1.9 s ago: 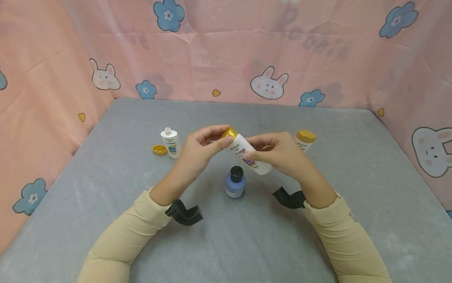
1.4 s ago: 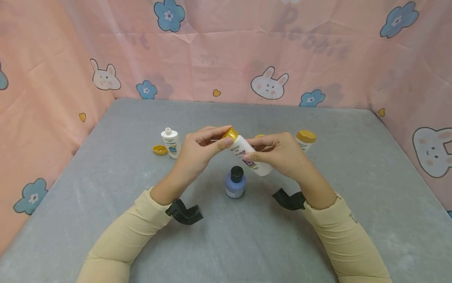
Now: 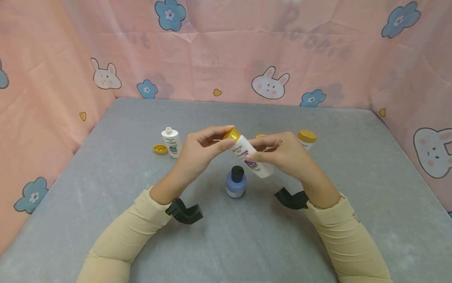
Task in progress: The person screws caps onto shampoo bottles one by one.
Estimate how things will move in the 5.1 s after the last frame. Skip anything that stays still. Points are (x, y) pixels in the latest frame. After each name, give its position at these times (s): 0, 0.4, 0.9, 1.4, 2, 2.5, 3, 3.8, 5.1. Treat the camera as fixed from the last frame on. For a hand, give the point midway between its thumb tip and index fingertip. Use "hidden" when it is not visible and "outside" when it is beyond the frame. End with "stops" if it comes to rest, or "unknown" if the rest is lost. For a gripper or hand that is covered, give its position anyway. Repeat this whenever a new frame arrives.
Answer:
left hand: (239, 135) (238, 136) (239, 139) stops

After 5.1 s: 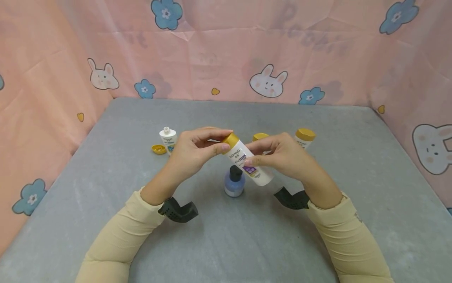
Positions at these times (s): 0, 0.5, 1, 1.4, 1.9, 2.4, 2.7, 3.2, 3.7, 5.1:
white shampoo bottle with purple label: (249, 164) (249, 165) (250, 167) (252, 169) (245, 157) (239, 140) (228, 133) (221, 136) (219, 142) (217, 147)
yellow cap of purple-label bottle: (231, 140) (231, 141) (232, 142) (232, 143) (228, 134) (230, 121) (222, 114) (218, 118) (217, 123) (216, 130)
left hand: (236, 141) (237, 141) (237, 143) (238, 142) (237, 134) (236, 133) (228, 124) (223, 126) (222, 130) (221, 129)
right hand: (248, 158) (249, 159) (250, 161) (250, 161) (247, 150) (244, 134) (234, 127) (227, 129) stops

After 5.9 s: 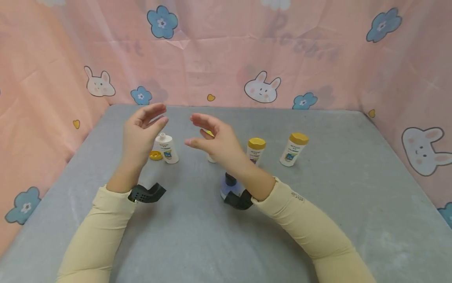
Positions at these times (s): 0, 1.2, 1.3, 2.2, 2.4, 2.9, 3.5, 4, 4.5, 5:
white shampoo bottle with teal label: (167, 149) (167, 149) (163, 147) (165, 150) (162, 144) (191, 122) (238, 126) (245, 143) (243, 148) (243, 151)
yellow cap of teal-label bottle: (155, 156) (155, 156) (155, 156) (151, 152) (149, 148) (156, 133) (187, 126) (210, 135) (214, 131) (221, 134)
left hand: (174, 112) (164, 148) (164, 149) (163, 150) (162, 147) (168, 132) (201, 125) (219, 135) (225, 130) (230, 133)
right hand: (196, 128) (173, 142) (172, 143) (171, 146) (169, 141) (200, 119) (246, 121) (249, 137) (248, 144) (246, 147)

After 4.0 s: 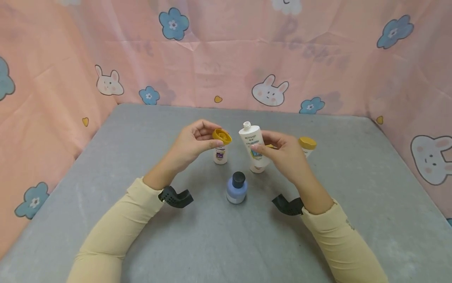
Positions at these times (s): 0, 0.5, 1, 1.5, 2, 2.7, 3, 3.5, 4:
white shampoo bottle with teal label: (255, 146) (253, 151) (253, 154) (253, 156) (254, 158) stops
yellow cap of teal-label bottle: (222, 137) (226, 134) (233, 136) (234, 140) (235, 142) stops
left hand: (228, 137) (234, 132) (239, 136) (240, 139) (241, 142) (243, 143) (237, 131) (240, 142) (242, 143)
right hand: (258, 140) (256, 146) (254, 150) stops

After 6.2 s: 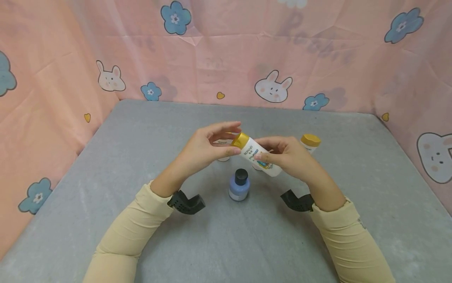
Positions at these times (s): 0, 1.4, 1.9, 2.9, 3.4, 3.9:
left hand: (247, 138) (245, 140) (245, 149) (246, 145) (247, 146) (246, 142)

